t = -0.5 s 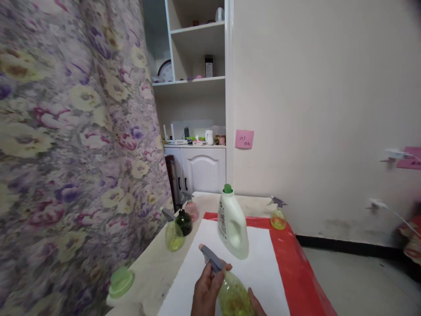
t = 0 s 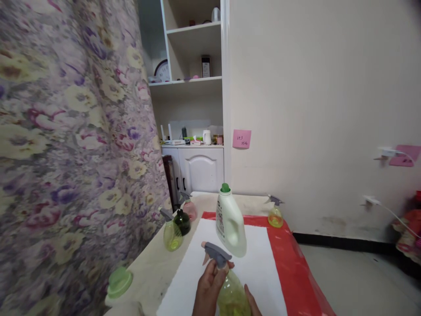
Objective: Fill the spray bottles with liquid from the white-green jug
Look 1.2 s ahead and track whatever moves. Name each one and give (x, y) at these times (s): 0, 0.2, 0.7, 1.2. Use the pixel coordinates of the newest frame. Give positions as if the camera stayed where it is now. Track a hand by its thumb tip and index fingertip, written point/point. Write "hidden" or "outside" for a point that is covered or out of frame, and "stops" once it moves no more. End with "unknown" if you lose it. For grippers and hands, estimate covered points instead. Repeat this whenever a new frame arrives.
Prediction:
yellow spray bottle with pink nozzle: (232, 296) (233, 296) (232, 286) (232, 287)
left hand: (225, 265)/(229, 262) (227, 267)/(230, 259) (234, 266)/(235, 258) (210, 274)/(213, 261)

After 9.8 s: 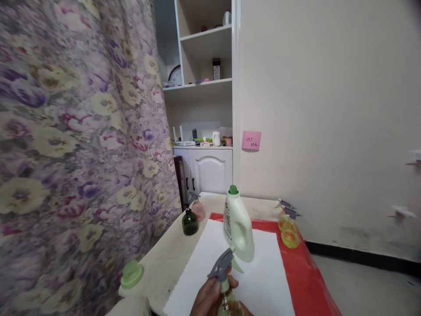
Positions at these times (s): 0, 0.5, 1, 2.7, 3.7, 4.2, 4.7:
yellow-green spray bottle: (228, 307) (231, 309) (230, 313) hidden (207, 273) (211, 265) (210, 267)
grey spray head with green trigger: (222, 264) (223, 265) (208, 257) (197, 247) stops
left hand: (221, 281)/(229, 279) (222, 279)/(229, 272) (213, 267)/(215, 255) (192, 254)/(198, 244) (212, 264)/(217, 254) (215, 272)/(220, 261) unknown

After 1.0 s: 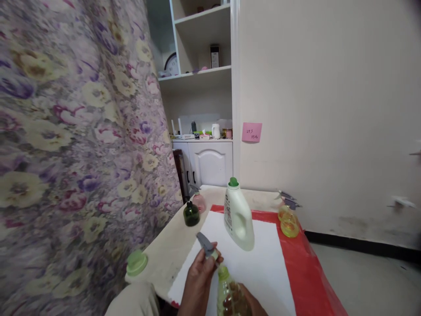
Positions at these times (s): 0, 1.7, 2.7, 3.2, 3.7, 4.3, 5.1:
yellow-green spray bottle: (230, 298) hidden (207, 261) (211, 254) (211, 256) (209, 260) (208, 262)
grey spray head with green trigger: (207, 247) (198, 237) stops
white-green jug: (238, 216) (238, 216) (238, 216) (237, 216) (242, 212) (254, 245) (252, 262)
left hand: (213, 256)/(215, 245) (193, 244)/(199, 235) (212, 254)/(217, 244) (215, 261)/(220, 251) unknown

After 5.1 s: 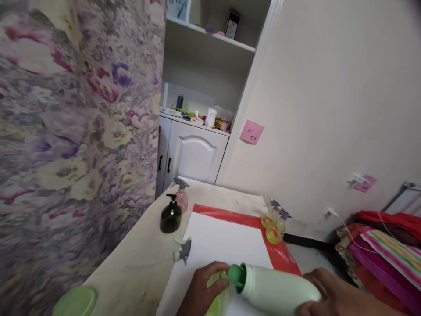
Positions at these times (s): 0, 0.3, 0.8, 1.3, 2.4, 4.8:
white-green jug: (283, 294) (285, 296) (293, 301) (297, 301) (305, 305) (315, 308)
right hand: (307, 315)/(305, 310) outside/(305, 313) (303, 311)/outside (304, 311)/(307, 306) (303, 307)/(313, 307) (307, 309)/(315, 308)

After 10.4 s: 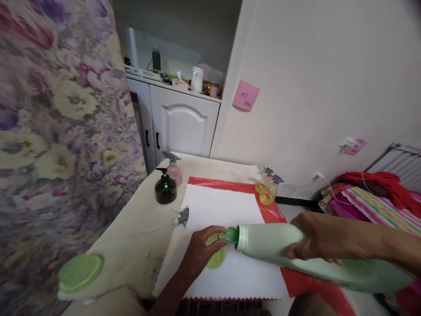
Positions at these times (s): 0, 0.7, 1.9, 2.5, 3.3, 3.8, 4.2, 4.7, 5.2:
white-green jug: (307, 254) (308, 254) (309, 254) (310, 255) (304, 260) (286, 247) (235, 190) (225, 188) (227, 187)
right hand: (291, 253)/(302, 255) (290, 253)/(303, 254) (289, 254)/(303, 255) (290, 253)/(304, 254) (289, 258)/(298, 256) (286, 236)/(296, 245) (258, 180)/(256, 201) (247, 187)/(238, 204) (230, 251)/(229, 227)

